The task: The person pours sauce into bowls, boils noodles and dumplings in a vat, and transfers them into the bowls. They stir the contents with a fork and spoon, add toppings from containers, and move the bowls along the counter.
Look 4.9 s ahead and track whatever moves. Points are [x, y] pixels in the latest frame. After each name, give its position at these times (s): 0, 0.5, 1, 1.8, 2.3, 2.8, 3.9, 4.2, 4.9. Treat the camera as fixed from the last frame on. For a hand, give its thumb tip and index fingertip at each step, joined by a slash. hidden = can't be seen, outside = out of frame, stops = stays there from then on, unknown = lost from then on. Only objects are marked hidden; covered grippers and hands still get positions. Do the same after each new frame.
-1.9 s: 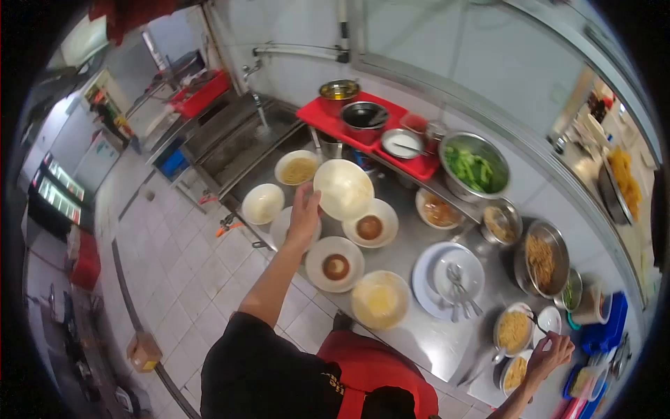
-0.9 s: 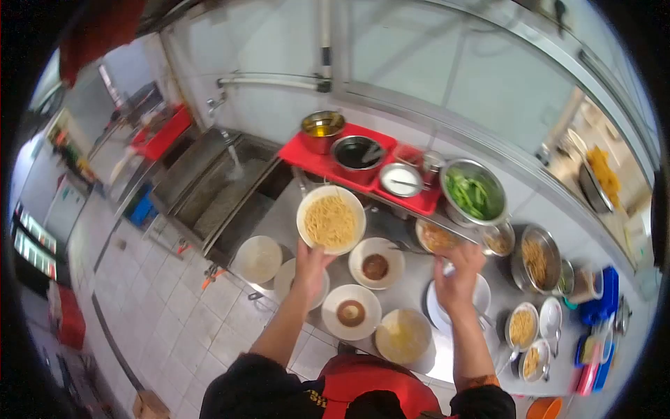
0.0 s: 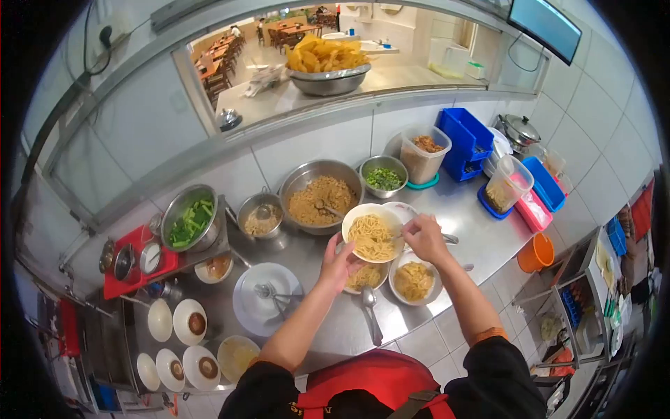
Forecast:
cream bowl: [373, 233] [373, 215] [389, 203] [402, 194] [325, 255] [121, 337] [136, 330] stops
metal fork: [397, 238] [425, 204] [424, 210] [422, 219] hidden hidden [438, 231] stops
left hand: [352, 244]/[344, 234] [374, 209]/[359, 201] [386, 196]/[373, 177] [395, 197]/[396, 172] [288, 259]/[299, 257] [120, 347]/[120, 343] [235, 396]/[242, 399] [290, 394]/[294, 394] [349, 296]/[347, 293]
right hand: [410, 232]/[408, 228] [443, 208]/[443, 206] [417, 225]/[418, 223] [438, 218]/[438, 215] [421, 219]/[427, 216] [296, 254]/[293, 247] [329, 395]/[331, 392] [385, 346]/[393, 332] [397, 313]/[389, 307]

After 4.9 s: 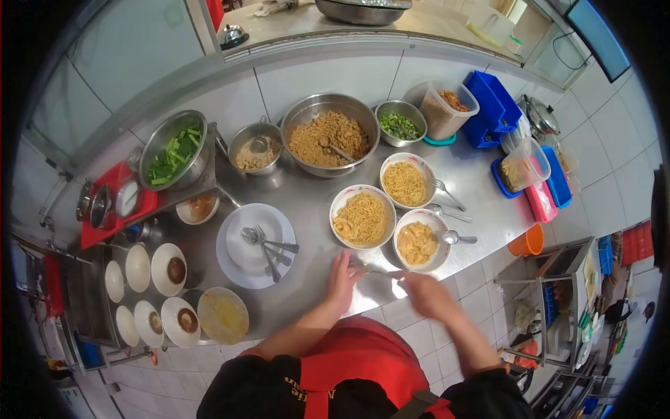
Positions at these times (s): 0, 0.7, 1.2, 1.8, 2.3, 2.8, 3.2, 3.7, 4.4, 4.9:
patterned bowl of noodles: [362, 217] [350, 216] [345, 223] [339, 222] stops
white bowl of dumplings: [422, 240] [422, 240] [422, 240] [424, 240] [418, 239] [411, 241] stops
patterned white serving bowl: [406, 180] [406, 180] [406, 180] [406, 180] [406, 180] [406, 180] [406, 180] [406, 180] [408, 179] [392, 182]
metal spoon: [377, 270] [359, 248] [363, 244] [357, 252] [357, 252] [357, 252] [357, 252] [357, 252] [357, 252] hidden
metal spoon: [457, 238] [457, 238] [457, 238] [457, 238] [455, 254] [425, 256] [429, 264] stops
metal spoon: [447, 213] [447, 213] [447, 213] [447, 213] [447, 213] [447, 213] [447, 213] [455, 194] [453, 224] [436, 183]
left hand: [350, 253]/[347, 247] [341, 245]/[321, 223] [337, 250]/[323, 231] [430, 283]/[428, 270] [410, 266]/[397, 253] [408, 271]/[386, 250] [404, 272]/[389, 259] [461, 282]/[461, 267] [430, 183]/[432, 183] [386, 174]/[383, 163]
right hand: [404, 283]/[396, 273] [382, 259]/[376, 249] [377, 260]/[373, 243] [463, 260]/[457, 262] [476, 246]/[469, 247] [447, 277]/[440, 262] [454, 245]/[452, 238] [463, 205]/[463, 202] [463, 229]/[456, 223] [447, 175]/[443, 176]

